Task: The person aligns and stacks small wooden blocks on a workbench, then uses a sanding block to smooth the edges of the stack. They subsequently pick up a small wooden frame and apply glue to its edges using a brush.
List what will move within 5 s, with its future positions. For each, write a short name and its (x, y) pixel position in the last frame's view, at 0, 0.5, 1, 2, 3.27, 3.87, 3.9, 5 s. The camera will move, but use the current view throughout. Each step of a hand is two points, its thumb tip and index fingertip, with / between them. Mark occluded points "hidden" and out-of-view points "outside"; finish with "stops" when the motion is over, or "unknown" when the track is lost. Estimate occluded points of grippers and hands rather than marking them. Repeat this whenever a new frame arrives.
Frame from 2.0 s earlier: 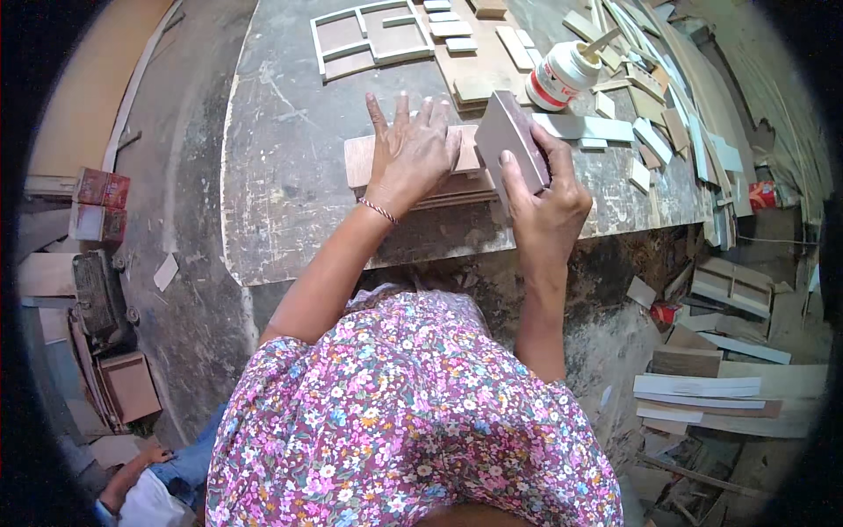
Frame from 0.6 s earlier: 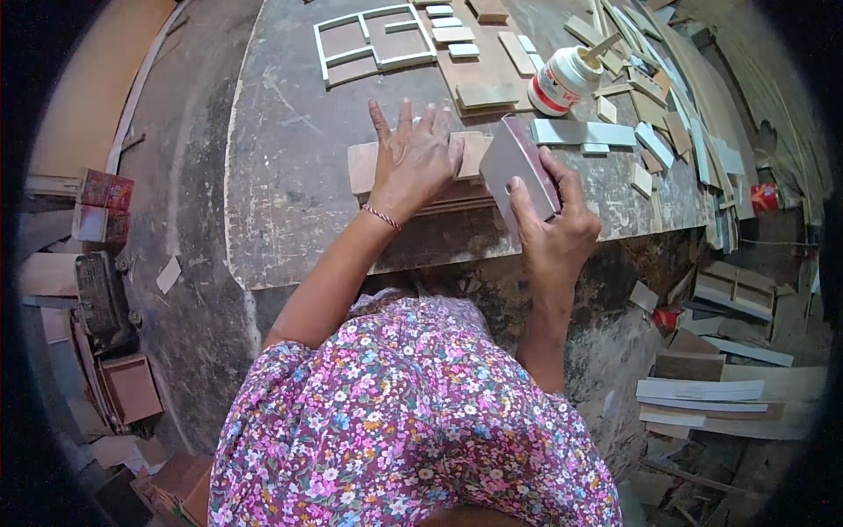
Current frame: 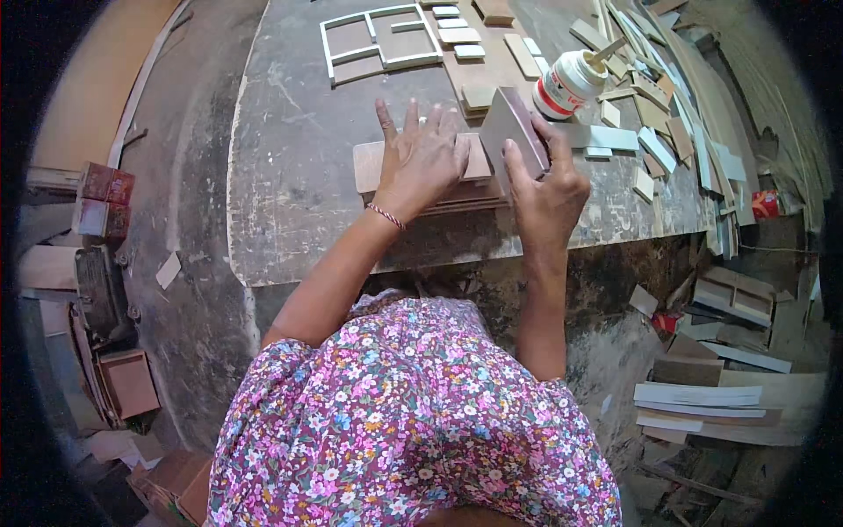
sanding block: (512, 140) (517, 164) (517, 176) (475, 140) (453, 144) (440, 173) (442, 175) (416, 145)
small wooden frame with two end blocks: (421, 161) (420, 161) (420, 162) (427, 157) (418, 161) (414, 162) (414, 163) (398, 167)
left hand: (462, 140)/(447, 109) (461, 141)/(445, 110) (461, 142)/(444, 110) (437, 137)/(419, 108) (400, 131)/(384, 103) (401, 135)/(391, 117) (401, 134)/(391, 116) (387, 206)/(357, 134)
right hand: (514, 144)/(536, 120) (522, 173)/(542, 146) (522, 188)/(544, 159) (479, 150)/(501, 119) (461, 157)/(479, 126) (453, 181)/(473, 145) (452, 182)/(471, 147) (423, 157)/(437, 120)

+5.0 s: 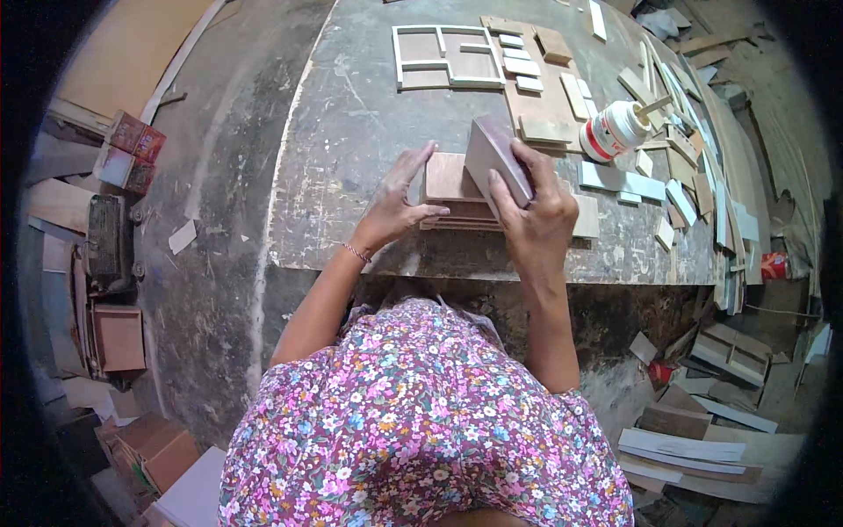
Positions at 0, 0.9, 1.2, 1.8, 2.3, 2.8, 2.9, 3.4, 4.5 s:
sanding block: (497, 163) (506, 169) (504, 170) (504, 170) (505, 171) (504, 170) (505, 171) (505, 172) (468, 156)
left hand: (445, 214)/(431, 141) (443, 208)/(416, 169) (436, 211)/(412, 171) (449, 213)/(407, 156) (447, 214)/(410, 131) (447, 215)/(413, 139) (450, 216)/(410, 148) (443, 203)/(409, 165) (428, 209)/(409, 164)
right hand: (500, 175)/(520, 146) (509, 178)/(529, 155) (509, 181)/(528, 157) (509, 182)/(529, 157) (509, 182)/(529, 158) (509, 180)/(530, 156) (510, 181)/(530, 157) (510, 182)/(529, 157) (475, 176)/(487, 141)

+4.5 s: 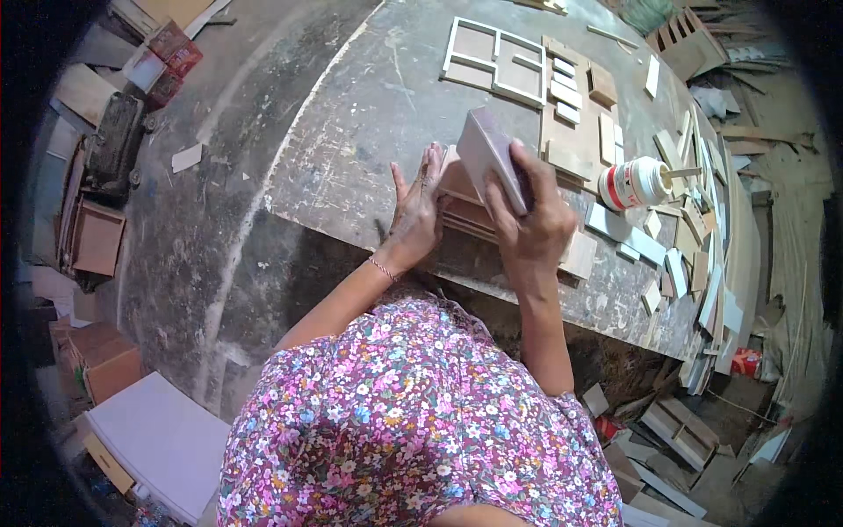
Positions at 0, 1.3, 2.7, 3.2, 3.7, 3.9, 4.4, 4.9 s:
sanding block: (490, 159) (595, 205) (668, 239) stops
small wooden frame with two end blocks: (474, 184) (499, 184) (672, 279) (669, 278) (666, 276) (669, 276) (675, 264) (673, 266)
left hand: (433, 200)/(429, 150) (495, 226)/(537, 155) (661, 312)/(670, 254) (659, 306)/(668, 248) (652, 290)/(676, 245) (658, 289)/(679, 247) (656, 293)/(680, 237) (661, 294)/(676, 243)
right hand: (491, 180)/(514, 149) (617, 214)/(623, 204) (661, 316)/(713, 261) (670, 295)/(714, 253) (666, 285)/(709, 245) (670, 289)/(713, 246) (682, 282)/(714, 238) (685, 286)/(705, 236)

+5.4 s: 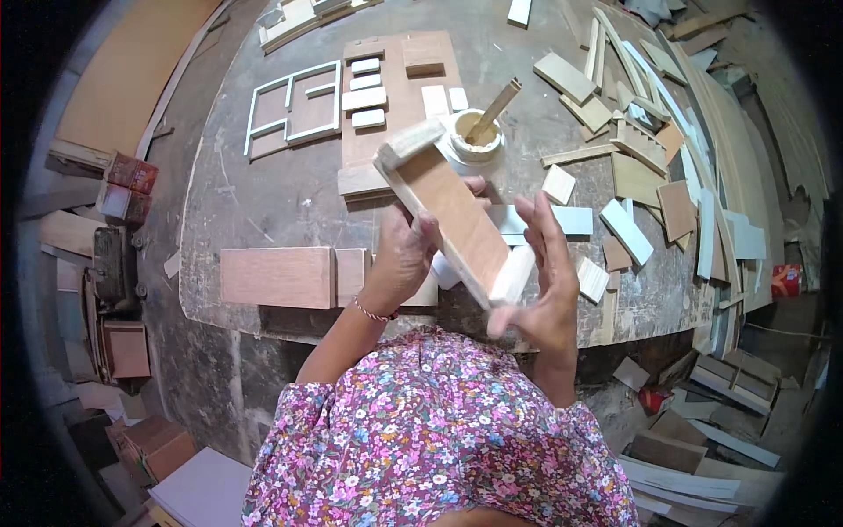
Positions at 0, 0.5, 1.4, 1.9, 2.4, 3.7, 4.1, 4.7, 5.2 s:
small wooden frame with two end blocks: (454, 215) (445, 201) (461, 230) (459, 229) (470, 222) (409, 159) (403, 160) (407, 163) (399, 162)
wooden-handled glue brush: (493, 112) (493, 112) (493, 112) (493, 112) (493, 112) (489, 120) (518, 124) (486, 117) (541, 125)
left hand: (432, 215)/(461, 180) (460, 239)/(476, 195) (430, 216)/(473, 213) (428, 216)/(472, 213) (410, 204)/(472, 202) (396, 145)/(430, 151) (390, 151)/(416, 152) (397, 151)/(425, 152) (384, 151)/(415, 153)
right hand: (470, 341)/(541, 196) (465, 315)/(540, 199) (506, 261)/(506, 225) (501, 261)/(502, 227) (547, 261)/(536, 193) (480, 123)/(493, 124) (529, 112)/(529, 117) (476, 116)/(493, 119) (579, 108)/(574, 115)

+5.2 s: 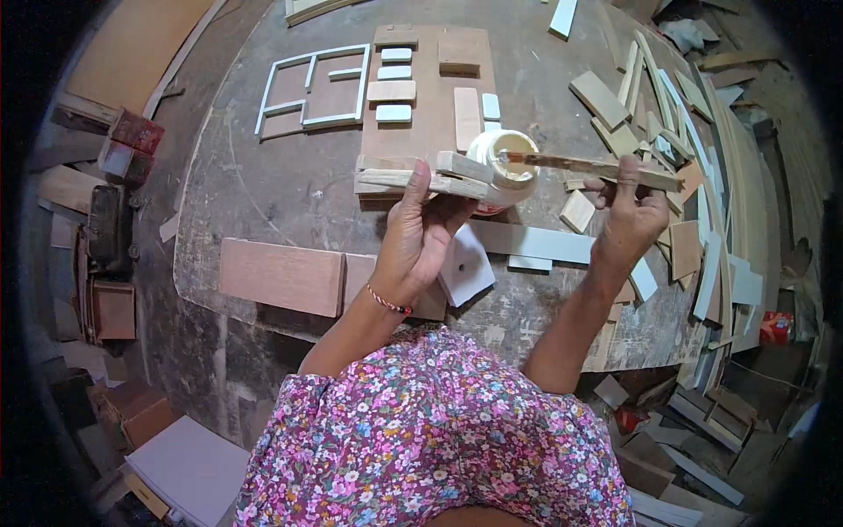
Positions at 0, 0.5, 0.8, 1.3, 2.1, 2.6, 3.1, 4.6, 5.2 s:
small wooden frame with two end blocks: (429, 177) (433, 175) (430, 169) (430, 165) (431, 161) (429, 161) (430, 163) (446, 167) (446, 167)
wooden-handled glue brush: (587, 167) (601, 179) (605, 176) (510, 184) (525, 196) (520, 200) (531, 204) (534, 205) (546, 208)
left hand: (417, 164)/(447, 167) (412, 159)/(443, 163) (411, 151)/(448, 156) (409, 155)/(448, 157) (395, 145)/(445, 149) (393, 146)/(445, 153) (397, 148)/(445, 151) (405, 152)/(461, 157) (411, 154)/(462, 160)
right hand: (628, 156)/(619, 159) (681, 199)/(658, 192) (683, 208)/(668, 195) (602, 199)/(582, 183) (571, 221)/(568, 200) (559, 222)/(557, 204) (575, 225)/(568, 207) (577, 229)/(579, 212) (585, 230)/(582, 211)

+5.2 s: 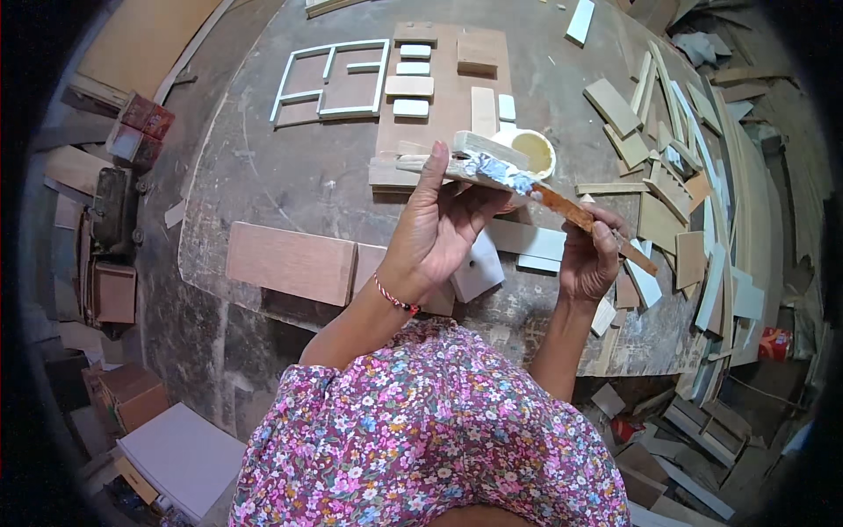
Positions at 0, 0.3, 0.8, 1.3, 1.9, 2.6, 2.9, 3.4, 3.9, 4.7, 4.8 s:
small wooden frame with two end blocks: (465, 161) (464, 162) (464, 162) (462, 161) (460, 160) (462, 162) (458, 161) (461, 163) (462, 163) (431, 162) (421, 160)
left hand: (433, 145)/(480, 155) (432, 145)/(481, 154) (432, 146)/(476, 152) (430, 146)/(477, 155) (429, 146)/(472, 153) (431, 148)/(473, 153) (427, 148)/(469, 151) (433, 146)/(475, 154) (437, 147)/(478, 154) (442, 152)/(472, 167) (444, 154)/(465, 172)
right hand: (596, 230)/(594, 212) (596, 226)/(593, 209) (599, 223)/(595, 207) (575, 221)/(589, 213) (586, 218)/(597, 211) (593, 225)/(605, 213) (601, 225)/(609, 217) (602, 210)/(587, 200) (600, 207)/(584, 203) (593, 221)/(592, 213) (586, 224)/(593, 216)

